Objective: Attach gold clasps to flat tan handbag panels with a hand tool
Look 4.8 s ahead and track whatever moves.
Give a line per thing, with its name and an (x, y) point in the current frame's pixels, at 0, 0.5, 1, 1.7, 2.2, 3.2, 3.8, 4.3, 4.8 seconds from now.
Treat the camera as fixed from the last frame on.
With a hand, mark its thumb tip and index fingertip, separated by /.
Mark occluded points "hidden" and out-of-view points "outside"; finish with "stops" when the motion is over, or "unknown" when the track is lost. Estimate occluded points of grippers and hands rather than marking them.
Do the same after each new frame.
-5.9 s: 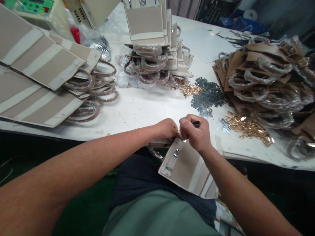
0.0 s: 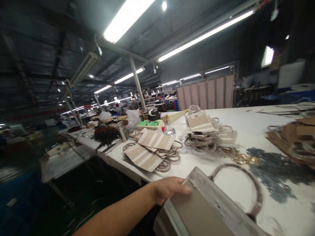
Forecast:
tan handbag panel with wrapped handles: (207, 211) (223, 221) (210, 205) (202, 205) (202, 206) (199, 204) (199, 205) (201, 208) (200, 208)
dark-handled hand tool: hidden hidden outside outside hidden hidden hidden (269, 215) (263, 221)
square metal backing plate: hidden hidden hidden hidden hidden hidden (285, 191) (253, 213) (248, 223)
left hand: (188, 190)/(194, 194) (217, 195)/(220, 182) (226, 188)/(234, 177) (239, 215)/(239, 201) (242, 218)/(241, 201) (238, 214)/(241, 197) (239, 215)/(241, 199) (241, 217)/(240, 199) (242, 218)/(240, 200)

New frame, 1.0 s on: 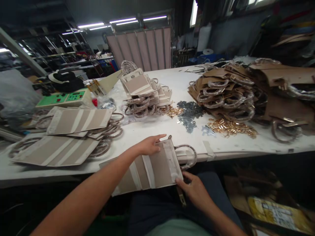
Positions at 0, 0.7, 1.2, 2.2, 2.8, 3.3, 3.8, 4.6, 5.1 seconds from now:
tan handbag panel with wrapped handles: (145, 170) (141, 172) (142, 172) (138, 173) (139, 173) (141, 174) (141, 174) (141, 173) (137, 176)
dark-handled hand tool: (181, 195) (193, 173) hidden hidden hidden (182, 153) (179, 158) stops
square metal backing plate: hidden hidden hidden hidden (191, 130) (174, 156) (172, 164) stops
left hand: (158, 148)/(164, 135) (167, 162)/(167, 151) (169, 163)/(169, 150) (167, 161)/(169, 147) (167, 162)/(169, 149) (169, 162)/(168, 149) (169, 163)/(168, 150) stops
right hand: (175, 178)/(173, 177) (182, 171)/(181, 168) (175, 159)/(173, 149) (173, 157)/(170, 146) (190, 132)/(190, 131) (176, 156)/(177, 153) (171, 162)/(174, 161) (174, 162)/(173, 160) (175, 162)/(173, 161)

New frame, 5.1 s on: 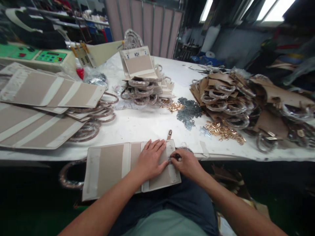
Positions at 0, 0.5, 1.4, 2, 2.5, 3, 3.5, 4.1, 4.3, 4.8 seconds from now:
tan handbag panel with wrapped handles: (131, 169) (132, 165) (134, 168) (133, 167) (134, 166) (137, 165) stops
dark-handled hand tool: (177, 157) (177, 150) (177, 137) (175, 140) (177, 140) (179, 136) (173, 135) (167, 134) (171, 134) (177, 134)
narrow metal backing plate: hidden (202, 131) (169, 142) stops
left hand: (168, 161)/(168, 143) (167, 158)/(168, 141) (166, 158)/(167, 143) (166, 153)/(168, 143) (167, 146)/(169, 144) (167, 145)/(169, 144) (165, 143)/(163, 141) (168, 142)/(162, 142) stops
right hand: (173, 158)/(171, 157) (201, 133)/(201, 131) (172, 141)/(172, 142) (172, 144)/(171, 144) (171, 142)/(172, 143) (187, 117)/(188, 127) (164, 130)/(170, 140) (157, 131)/(164, 141) (164, 126)/(171, 138) (173, 125)/(179, 137)

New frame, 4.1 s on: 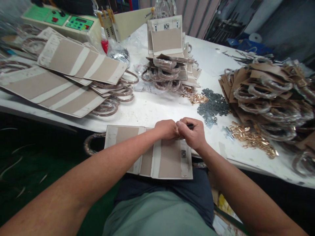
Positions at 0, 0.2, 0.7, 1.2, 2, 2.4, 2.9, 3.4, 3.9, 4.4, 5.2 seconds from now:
dark-handled hand tool: (188, 127) (194, 128) (201, 130) (196, 129) (198, 132) (199, 130) (203, 148) (208, 146) (203, 144) (191, 146) (196, 148)
left hand: (182, 135)/(176, 134) (181, 135)/(174, 137) (181, 134)/(176, 136) (181, 134)/(175, 137) (182, 146)/(181, 135) (173, 178)/(186, 159) (172, 178)/(186, 160) (172, 175)/(187, 156) (171, 174)/(186, 155) (171, 174)/(184, 156) (172, 175)/(185, 158)
right hand: (177, 122)/(183, 135) (187, 118)/(192, 133) (200, 119)/(202, 133) (193, 117)/(196, 132) (189, 124)/(191, 136) (190, 121)/(192, 134) (202, 133)/(204, 144) (207, 132)/(208, 143) (217, 129)/(215, 138) (183, 137)/(188, 149) (193, 136)/(198, 149)

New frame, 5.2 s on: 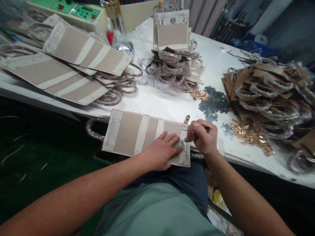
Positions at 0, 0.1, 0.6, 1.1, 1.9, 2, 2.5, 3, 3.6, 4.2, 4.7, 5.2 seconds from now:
tan handbag panel with wrapped handles: (148, 138) (148, 136) (149, 138) (176, 122) (213, 162) (226, 163) (181, 181) (180, 171) (186, 183) (188, 196) (182, 191) (185, 176)
dark-handled hand tool: (197, 134) (207, 131) (201, 136) hidden hidden hidden hidden hidden hidden hidden hidden hidden
left hand: (171, 162)/(184, 147) (170, 162)/(184, 147) (170, 163)/(184, 148) (185, 115)/(175, 91) (184, 115)/(202, 112) (157, 93)/(200, 104) (194, 150)/(189, 144) (194, 135)/(188, 134) (224, 169)/(210, 161) (217, 175)/(212, 175) (207, 167)/(204, 168) (221, 164)/(211, 158)
right hand: (195, 122)/(199, 136) (204, 122)/(206, 136) (197, 126)/(197, 139) (267, 142)/(253, 132) outside/(272, 125) outside/(270, 122) (214, 125)/(210, 141) (196, 160)/(184, 158) (204, 148)/(213, 152) (216, 160)/(210, 166) (212, 155)/(212, 170) (224, 147)/(213, 156)

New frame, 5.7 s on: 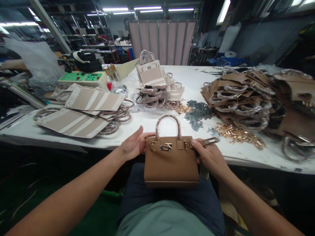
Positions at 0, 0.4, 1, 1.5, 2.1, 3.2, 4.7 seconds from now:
tan handbag panel with wrapped handles: (171, 161) (172, 157) (167, 153) (154, 150) (171, 163) (187, 159) (187, 155)
dark-handled hand tool: (204, 170) (202, 167) (202, 163) hidden hidden hidden (165, 134)
square metal backing plate: hidden hidden hidden hidden (164, 113) (165, 154) hidden
left hand: (148, 128)/(160, 135) (161, 140)/(156, 128) (147, 133)/(150, 130) (131, 127)/(134, 119) (143, 133)/(123, 105) (164, 154)/(168, 157) (167, 151)/(170, 155)
right hand: (192, 140)/(191, 151) (193, 137)/(193, 149) (192, 131)/(190, 142) (169, 159)/(169, 145) (194, 131)/(193, 103) (172, 140)/(172, 136) (156, 130)/(163, 141)

